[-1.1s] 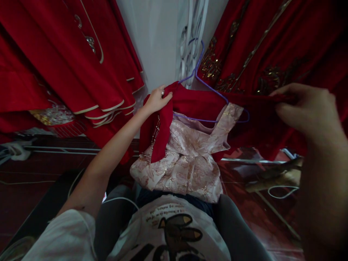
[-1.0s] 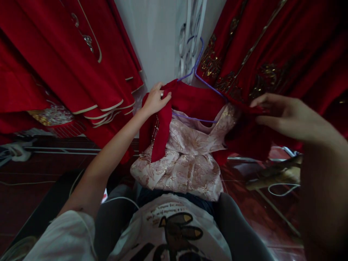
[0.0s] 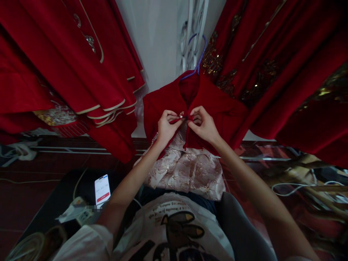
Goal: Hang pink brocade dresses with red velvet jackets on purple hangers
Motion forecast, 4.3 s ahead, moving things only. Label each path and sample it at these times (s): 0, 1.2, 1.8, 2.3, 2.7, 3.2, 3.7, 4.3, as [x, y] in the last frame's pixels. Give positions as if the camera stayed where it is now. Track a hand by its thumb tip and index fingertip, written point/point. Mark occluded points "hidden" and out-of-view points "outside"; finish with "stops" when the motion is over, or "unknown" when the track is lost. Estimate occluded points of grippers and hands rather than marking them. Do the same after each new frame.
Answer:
left hand: [182, 119]/[177, 116] [190, 122]/[189, 122] [189, 122]/[189, 122] [191, 121]/[192, 119] [175, 125]/[175, 122] [183, 146]/[189, 140] [164, 131]/[160, 125] [166, 130]/[165, 127]
right hand: [188, 123]/[192, 116] [195, 118]/[195, 113] [192, 121]/[193, 114] [192, 128]/[196, 110] [195, 139]/[195, 129] [208, 133]/[214, 128] [178, 138]/[177, 129] [171, 131]/[170, 128]

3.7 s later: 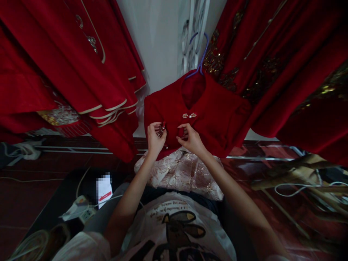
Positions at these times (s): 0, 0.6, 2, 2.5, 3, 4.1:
left hand: [165, 131]/[161, 125] [167, 130]/[167, 126] [167, 149]/[168, 146] [182, 157]/[183, 154] [188, 153]/[189, 147] [180, 146]/[179, 146]
right hand: [179, 137]/[178, 129] [172, 130]/[172, 128] [195, 148]/[191, 148] [200, 137]/[201, 128] [205, 142]/[201, 142] [202, 138]/[200, 136]

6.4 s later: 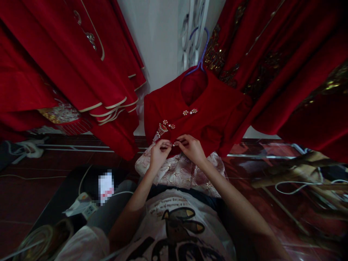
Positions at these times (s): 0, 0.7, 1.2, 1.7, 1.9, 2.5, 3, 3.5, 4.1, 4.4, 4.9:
red velvet jacket: [194, 115] [194, 115] [193, 116] [194, 116] [194, 115] [193, 116] [196, 117] [195, 116] [196, 117] [195, 117] [193, 98]
left hand: [171, 146]/[171, 143] [173, 149]/[173, 144] [175, 148]/[173, 147] [168, 129]/[170, 122] [169, 127]/[170, 124] [180, 121]/[182, 116] [193, 113]/[193, 111] [192, 112]/[192, 112] [194, 113]/[191, 111] [194, 113]/[191, 109] [171, 111]/[165, 115]
right hand: [179, 142]/[177, 140] [178, 146]/[178, 142] [177, 148]/[176, 145] [181, 149]/[180, 147] [181, 149]/[179, 148] [183, 152]/[180, 151] [193, 144]/[190, 143] [195, 141]/[193, 140] [194, 142]/[192, 141] [200, 122]/[197, 118] [197, 106]/[218, 97]

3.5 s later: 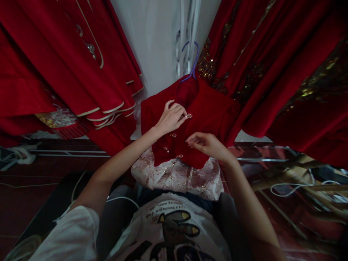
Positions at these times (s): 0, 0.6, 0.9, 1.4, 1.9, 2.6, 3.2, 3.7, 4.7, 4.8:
red velvet jacket: [189, 120] [190, 121] [189, 121] [186, 104] [188, 101] [150, 140] stops
pink brocade dress: [178, 177] [178, 177] [178, 177] [178, 177] [178, 177] [184, 154] [184, 155] [182, 162] stops
left hand: [186, 117]/[186, 116] [188, 118]/[185, 115] [188, 117]/[185, 114] [167, 115]/[161, 119] unknown
right hand: [189, 144]/[187, 143] [188, 145]/[186, 144] [192, 126]/[190, 122] [190, 111]/[210, 102] [216, 99]/[235, 94] [230, 101]/[227, 103] [241, 119]/[238, 118] [218, 130]/[216, 132] [243, 103]/[241, 101] [235, 98]/[233, 97]

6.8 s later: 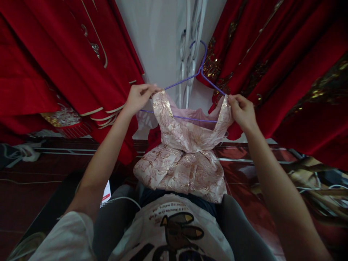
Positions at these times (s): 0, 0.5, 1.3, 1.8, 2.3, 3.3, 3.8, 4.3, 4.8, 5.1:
red velvet jacket: [155, 138] [155, 144] [140, 135] [148, 135] [171, 98] [187, 102] [195, 99] [197, 103] [190, 108] [195, 103]
pink brocade dress: [185, 152] [186, 150] [187, 151] [190, 152] [188, 151] [185, 170] stops
left hand: [153, 84]/[157, 91] [169, 128]/[165, 128] [152, 97]/[149, 101] [163, 93]/[159, 89] [182, 80]/[175, 81] [150, 87]/[144, 88] [159, 80]/[156, 80] [169, 99]/[165, 98] [180, 116]/[177, 116] [160, 107]/[156, 105]
right hand: [229, 97]/[226, 103] [228, 97]/[226, 105] [232, 96]/[228, 101] [234, 94]/[232, 98] [218, 92]/[217, 101] [236, 94]/[232, 89] [303, 94]/[299, 76] [242, 114]/[241, 118] [192, 131]/[194, 137] [214, 127]/[214, 134]

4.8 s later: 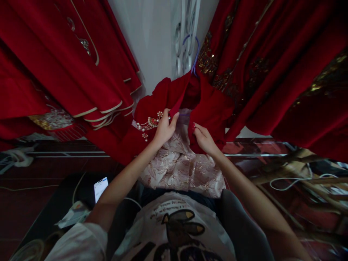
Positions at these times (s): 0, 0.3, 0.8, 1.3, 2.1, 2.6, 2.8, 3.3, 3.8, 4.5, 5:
red velvet jacket: [188, 105] [192, 100] [190, 108] [191, 109] [191, 110] stops
left hand: [178, 114]/[175, 115] [156, 106]/[152, 103] [186, 121]/[186, 115] [186, 119]/[183, 115] [189, 120]/[188, 119] [190, 121]/[190, 120] [192, 121]/[192, 121] [175, 125]/[177, 125] [168, 127]/[164, 124] [170, 127]/[168, 124] [170, 127]/[169, 125]
right hand: [190, 129]/[192, 134] [213, 124]/[213, 131] [195, 125]/[194, 126] [193, 125]/[194, 114] [194, 119]/[193, 112] [193, 119]/[194, 112] [194, 119]/[193, 110] [206, 133]/[208, 123] [183, 140]/[186, 130] [172, 125]/[171, 122] [174, 123]/[171, 122]

